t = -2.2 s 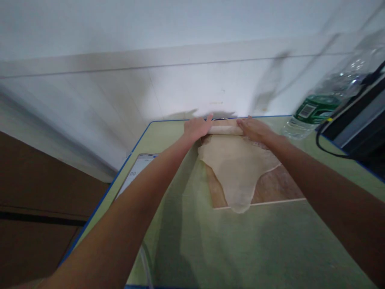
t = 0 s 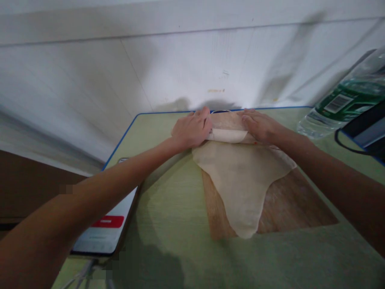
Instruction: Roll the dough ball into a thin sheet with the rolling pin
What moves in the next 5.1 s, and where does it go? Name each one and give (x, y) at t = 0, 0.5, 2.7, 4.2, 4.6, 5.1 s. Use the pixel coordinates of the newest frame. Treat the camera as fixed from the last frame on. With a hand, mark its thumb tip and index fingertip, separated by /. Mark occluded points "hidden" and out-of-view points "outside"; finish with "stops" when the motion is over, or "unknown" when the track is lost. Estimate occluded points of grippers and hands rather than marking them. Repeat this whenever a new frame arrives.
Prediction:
wooden rolling pin: (227, 136) (229, 131) (224, 128) (221, 116) (220, 113) (219, 111)
sheet of dough: (241, 171) (241, 170) (235, 160) (232, 166) (233, 168) (232, 169)
left hand: (208, 118)/(207, 117) (208, 108)/(207, 108) (209, 127)/(210, 125) (212, 104)/(206, 110) (211, 102)/(206, 107) (211, 96)/(207, 103)
right hand: (242, 117)/(233, 116) (248, 113)/(244, 114) unknown

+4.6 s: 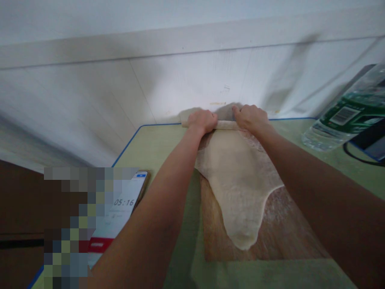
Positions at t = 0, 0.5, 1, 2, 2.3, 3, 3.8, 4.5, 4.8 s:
wooden rolling pin: (223, 124) (222, 122) (220, 124) (224, 118) (223, 116) (222, 96) (244, 127) (266, 87) (267, 30)
sheet of dough: (238, 181) (237, 182) (239, 174) (238, 175) (238, 175) (238, 174) (237, 166) (248, 169) (251, 173)
left hand: (213, 114)/(208, 119) (213, 108)/(210, 114) (220, 114)/(209, 123) (217, 112)/(218, 117) (215, 114)/(216, 114) (236, 143)/(230, 132) (203, 153)/(195, 160) (262, 99)/(266, 78) (260, 98)/(268, 81)
right hand: (233, 106)/(240, 114) (235, 106)/(239, 112) (230, 127)/(232, 123) (235, 121)/(234, 118) (239, 117)/(234, 112) (235, 107)/(249, 120) (258, 154)/(262, 154) (257, 135)/(258, 131) (256, 125)/(258, 116)

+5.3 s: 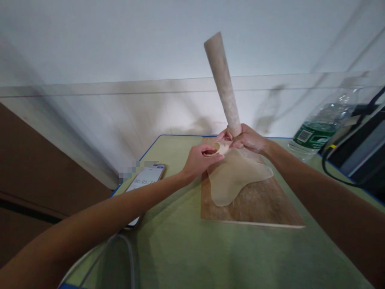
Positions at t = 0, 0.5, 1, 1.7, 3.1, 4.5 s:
wooden rolling pin: (225, 90) (214, 95) (235, 80) hidden (253, 143) (247, 160)
sheet of dough: (235, 173) (235, 173) (234, 168) (295, 111) (231, 195) (231, 229)
left hand: (223, 156)/(218, 155) (221, 152)/(216, 148) (224, 146)/(215, 150) (290, 73)/(268, 93) (239, 163)/(227, 162) (231, 193)/(224, 171)
right hand: (229, 147)/(232, 139) (222, 149)/(226, 144) (226, 146)/(232, 140) (381, 28)/outside (266, 183)/(263, 177) (263, 214)/(260, 199)

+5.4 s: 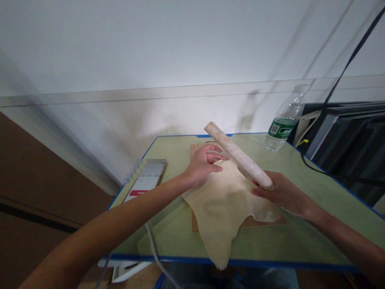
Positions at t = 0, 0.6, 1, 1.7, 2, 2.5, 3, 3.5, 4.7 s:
wooden rolling pin: (239, 157) (248, 145) (251, 150) (263, 150) (253, 157) (225, 175) (244, 147) (247, 137) (226, 188)
sheet of dough: (223, 202) (223, 187) (224, 189) (223, 186) (223, 185) (225, 188) (225, 186) (225, 184) (224, 188)
left hand: (226, 174)/(221, 154) (236, 197)/(234, 176) (226, 163)/(226, 160) (218, 155)/(215, 154) (215, 149)/(213, 151) (214, 170)/(209, 171) (227, 204)/(228, 187) (250, 214)/(250, 184) (216, 215)/(220, 182)
right hand: (252, 192)/(257, 191) (254, 174)/(261, 175) (255, 182)/(268, 180) (266, 178)/(275, 181) (265, 177)/(276, 181) (242, 183)/(249, 181) (253, 173)/(256, 172) (254, 170)/(265, 169) (247, 193)/(256, 192)

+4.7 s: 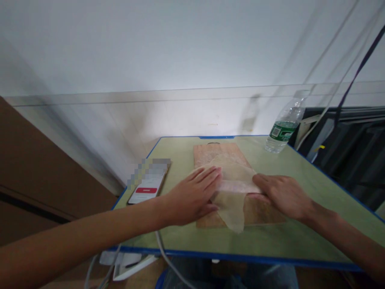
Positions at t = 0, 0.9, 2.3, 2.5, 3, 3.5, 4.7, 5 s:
wooden rolling pin: (229, 186) (224, 180) (224, 164) (224, 166) (224, 168) (223, 169) hidden hidden
sheet of dough: (226, 186) (224, 186) (225, 180) (225, 180) (225, 178) (224, 180) hidden hidden
left hand: (219, 211)/(222, 180) (220, 186)/(214, 166) (215, 152)/(209, 152) (216, 156)/(206, 159) (218, 160)/(205, 166) (210, 159)/(206, 163) unknown
right hand: (248, 191)/(257, 192) (235, 184)/(231, 165) (229, 156)/(228, 151) (229, 158)/(226, 155) (229, 160)/(228, 157) (237, 162)/(234, 158) unknown

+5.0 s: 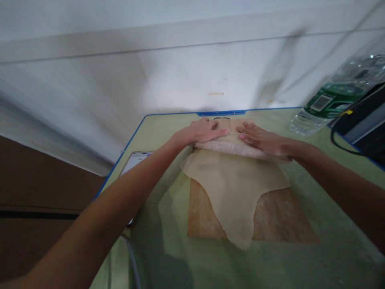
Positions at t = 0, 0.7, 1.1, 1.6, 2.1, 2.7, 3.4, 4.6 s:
wooden rolling pin: hidden (237, 163) (237, 166) (240, 172) (238, 163) (240, 153) (235, 158) (231, 155)
sheet of dough: hidden (236, 195) (238, 195) (238, 204) (238, 206) (239, 205) (235, 191) (238, 196)
wooden cutting board: (239, 173) (244, 195) (246, 198) stops

